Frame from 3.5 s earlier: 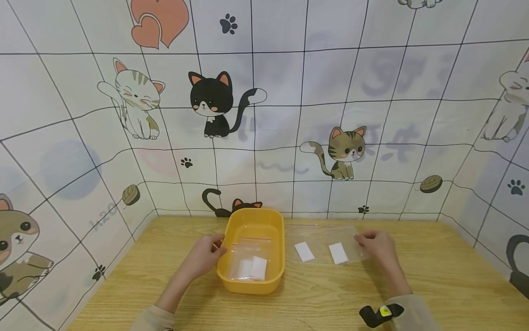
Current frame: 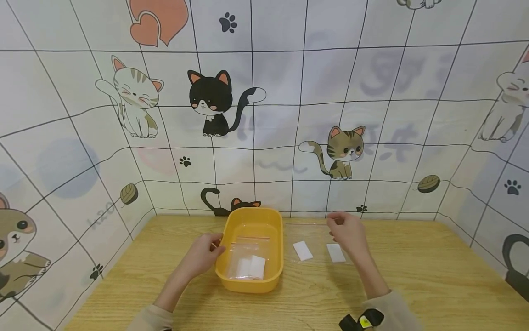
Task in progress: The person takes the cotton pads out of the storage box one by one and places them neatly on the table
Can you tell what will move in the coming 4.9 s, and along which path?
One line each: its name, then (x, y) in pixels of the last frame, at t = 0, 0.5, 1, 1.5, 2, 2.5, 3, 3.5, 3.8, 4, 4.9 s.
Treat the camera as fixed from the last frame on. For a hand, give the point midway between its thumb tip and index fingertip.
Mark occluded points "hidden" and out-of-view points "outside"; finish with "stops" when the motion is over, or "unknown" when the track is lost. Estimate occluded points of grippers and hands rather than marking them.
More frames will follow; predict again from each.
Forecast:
right hand: (332, 219) (316, 220) (302, 225) (287, 227) (272, 233) (265, 236) (262, 239) (260, 243) (263, 242) (264, 241) (258, 248)

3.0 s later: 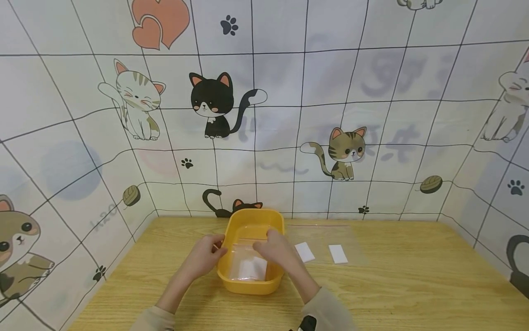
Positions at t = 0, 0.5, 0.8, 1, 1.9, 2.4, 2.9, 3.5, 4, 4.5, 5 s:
clear zip bag with white cotton pad: (253, 260) (251, 260) (250, 260) (249, 259) (246, 255) (245, 253) (244, 249) (248, 241) (257, 236) (266, 232) (277, 227)
right hand: (264, 240) (262, 244) (265, 243) (266, 242) (260, 249) (258, 245) (256, 241) (263, 235) (273, 230) (281, 225) (292, 218)

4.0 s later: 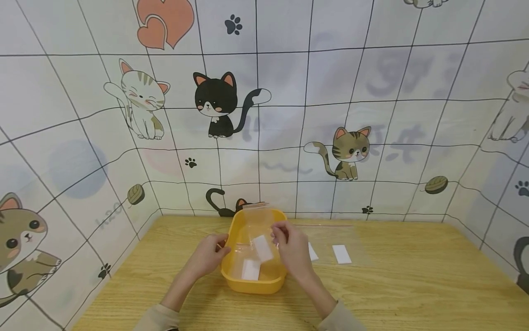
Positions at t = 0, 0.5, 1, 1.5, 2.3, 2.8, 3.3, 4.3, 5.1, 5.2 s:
clear zip bag with white cotton pad: (260, 235) (270, 232) (281, 226) (292, 222) (309, 219) (326, 218) (337, 218) (371, 225) (385, 238) (388, 240)
right hand: (276, 230) (285, 225) (295, 218) (305, 212) (322, 209) (341, 205) (354, 204) (386, 209) (396, 225) (397, 227)

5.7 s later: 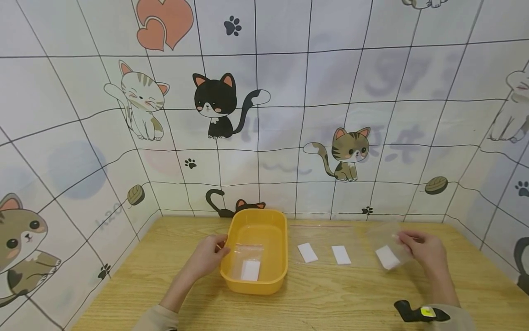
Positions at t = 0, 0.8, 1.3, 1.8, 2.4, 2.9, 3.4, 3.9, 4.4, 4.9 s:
right hand: (406, 235) (408, 235) (409, 239) (410, 240) (400, 229) (380, 221) (362, 215) (346, 210) (324, 212) (303, 220)

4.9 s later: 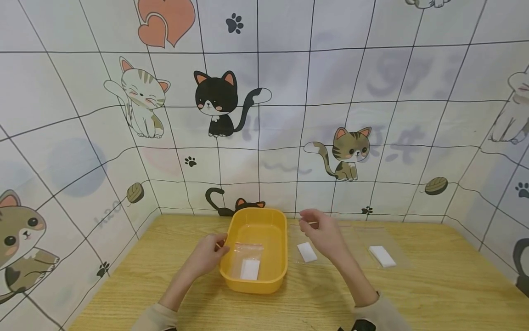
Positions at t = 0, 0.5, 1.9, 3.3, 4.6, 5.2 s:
right hand: (304, 219) (290, 224) (263, 246) (261, 259) (253, 253) (253, 251)

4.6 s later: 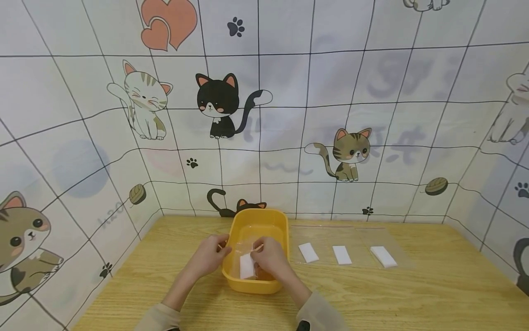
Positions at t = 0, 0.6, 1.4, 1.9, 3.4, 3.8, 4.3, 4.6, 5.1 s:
clear zip bag with white cotton pad: (247, 257) (246, 255) (249, 252) (252, 248) (276, 239) (282, 240) (288, 241) (293, 243) (301, 245)
right hand: (255, 253) (255, 251) (257, 241) (262, 237) (286, 226) (293, 227) (299, 231) (307, 234) (313, 235)

